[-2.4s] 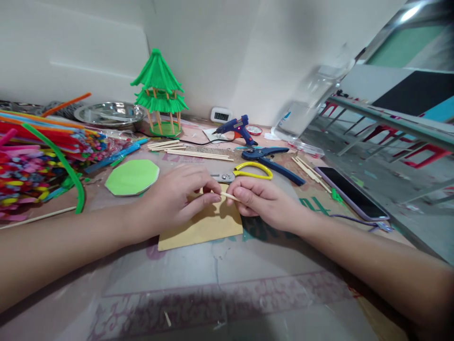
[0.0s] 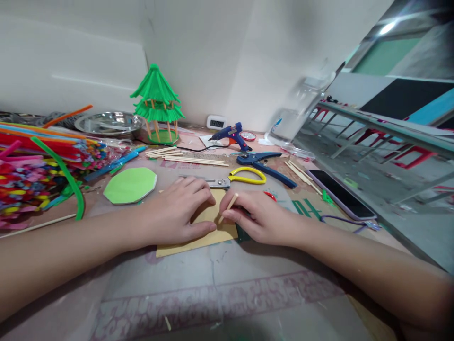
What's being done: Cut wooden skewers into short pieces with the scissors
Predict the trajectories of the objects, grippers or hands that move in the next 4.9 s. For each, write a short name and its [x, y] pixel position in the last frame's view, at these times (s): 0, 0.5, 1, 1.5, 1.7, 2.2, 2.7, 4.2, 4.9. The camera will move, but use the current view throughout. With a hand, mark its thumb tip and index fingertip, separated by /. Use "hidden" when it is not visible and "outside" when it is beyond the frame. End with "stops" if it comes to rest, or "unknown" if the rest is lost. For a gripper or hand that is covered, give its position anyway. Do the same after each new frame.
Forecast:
short wooden stick: [228, 208] [230, 199] [231, 194] [238, 180] [233, 185] [229, 190] [228, 192] [228, 212] [229, 200]
left hand: [216, 225]/[210, 211] [215, 225]/[210, 209] [215, 225]/[210, 209] [216, 224]/[211, 207] [217, 214]/[214, 208] [220, 213]/[214, 211] [220, 218]/[215, 212] [207, 211]/[208, 210] [208, 211]/[209, 210]
right hand: [224, 212]/[225, 218] [226, 204]/[228, 210] [229, 200]/[229, 207] [234, 177]/[237, 182] [232, 180]/[232, 186] [226, 184]/[226, 193] [224, 186]/[226, 194] [224, 208]/[227, 215] [227, 205]/[226, 213]

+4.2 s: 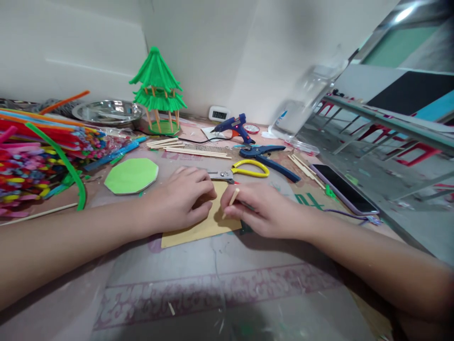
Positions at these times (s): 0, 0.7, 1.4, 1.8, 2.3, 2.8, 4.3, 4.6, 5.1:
short wooden stick: [231, 203] [232, 191] [231, 181] [232, 179] [232, 168] hidden hidden hidden hidden
long wooden skewer: hidden hidden hidden hidden hidden hidden [213, 149] [229, 169] [225, 172]
left hand: [209, 202]/[210, 201] [210, 202]/[211, 201] [223, 199]/[219, 200] [224, 198]/[220, 197] [207, 166]/[198, 173] [157, 142]/[156, 150] [200, 158]/[193, 166] [212, 184]/[207, 190] [217, 185]/[215, 189]
right hand: [227, 198]/[229, 206] [230, 196]/[228, 204] [230, 173]/[227, 186] [230, 174]/[230, 188] [235, 167]/[232, 171] [231, 173]/[229, 177] [251, 154]/[246, 147] [274, 136]/[260, 143] [258, 151]/[251, 150]

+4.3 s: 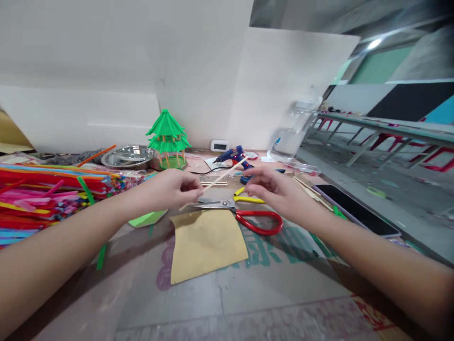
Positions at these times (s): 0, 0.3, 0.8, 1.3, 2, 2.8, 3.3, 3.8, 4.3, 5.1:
long wooden skewer: [214, 183] [227, 202] [224, 205] [225, 203] [209, 179] [200, 129] [221, 167] [223, 173] [222, 172] [215, 169]
scissors with red and yellow handles: [227, 204] [227, 204] [227, 204] [227, 204] [228, 204] [233, 199] [238, 193] stops
left hand: [203, 191]/[197, 199] [213, 217]/[210, 222] [218, 218]/[217, 221] [219, 216]/[218, 221] [210, 188]/[213, 191] [191, 146]/[196, 160] [206, 178]/[207, 191] [207, 184]/[213, 192] [207, 185]/[210, 197] [203, 180]/[210, 190]
right hand: [248, 186]/[243, 179] [260, 174]/[252, 179] [250, 186]/[245, 184] [247, 189]/[244, 189] [254, 214]/[238, 205] unknown

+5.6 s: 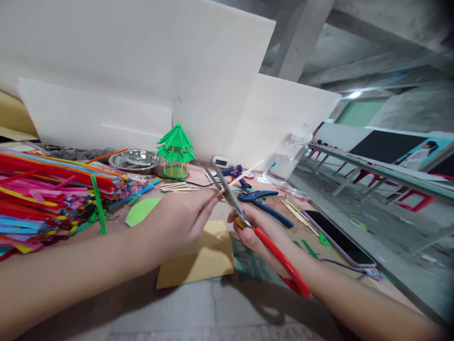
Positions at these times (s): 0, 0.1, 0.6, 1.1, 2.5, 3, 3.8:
long wooden skewer: [223, 190] [230, 201] [231, 201] [216, 226] [215, 225] [216, 224] [212, 225]
scissors with red and yellow handles: [238, 210] [242, 217] [242, 219] [235, 236] [234, 234] [236, 237] hidden
left hand: [213, 201]/[217, 205] [212, 213]/[217, 216] [217, 215]/[220, 222] [225, 238]/[246, 217] [221, 239]/[247, 218] [218, 242]/[253, 221] [217, 236]/[248, 211]
right hand: [238, 232]/[231, 226] [240, 245]/[232, 230] [230, 246]/[233, 233] [237, 275]/[213, 242] [227, 261]/[221, 236] [230, 270]/[210, 231] unknown

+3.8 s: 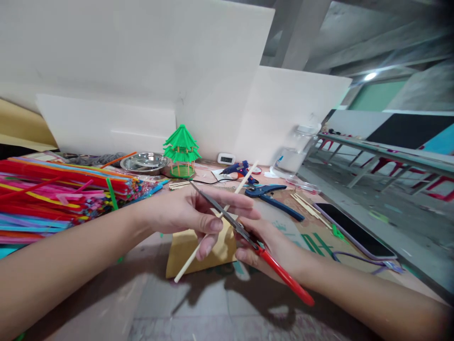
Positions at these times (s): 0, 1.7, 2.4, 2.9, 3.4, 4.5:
long wooden skewer: [219, 219] [224, 188] [228, 193] [225, 193] [217, 206] [219, 209]
scissors with red and yellow handles: hidden hidden [245, 209] [247, 210] [243, 219] [247, 223]
left hand: [224, 229]/[253, 204] [224, 196]/[237, 172] [229, 203]/[224, 216] [230, 202]/[217, 219] [225, 209]/[243, 190] [224, 214]/[247, 191]

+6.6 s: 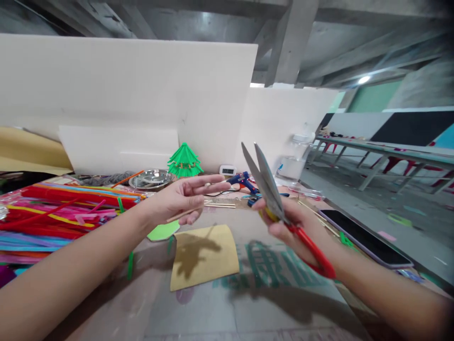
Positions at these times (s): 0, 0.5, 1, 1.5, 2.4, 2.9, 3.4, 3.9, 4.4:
long wooden skewer: [184, 214] [189, 220] [218, 239] hidden hidden hidden [227, 233] stops
cut wooden skewer piece: [216, 184] [210, 195] [246, 220] [290, 212] [284, 214] stops
scissors with red and yellow handles: [275, 207] [232, 229] [238, 231] stops
left hand: [208, 199]/[223, 181] [216, 204]/[230, 190] [236, 242]/[249, 216] [232, 231]/[247, 187] [235, 231]/[242, 229] [235, 224]/[239, 228] [232, 221]/[235, 220] [232, 218]/[232, 220] [231, 220]/[234, 223]
right hand: [258, 225]/[251, 213] [244, 237]/[232, 221] [251, 222]/[249, 227] [281, 198]/[284, 202] [222, 234]/[220, 242] [227, 231]/[218, 239] [225, 232]/[223, 247] [225, 231]/[227, 245] [226, 229]/[228, 244]

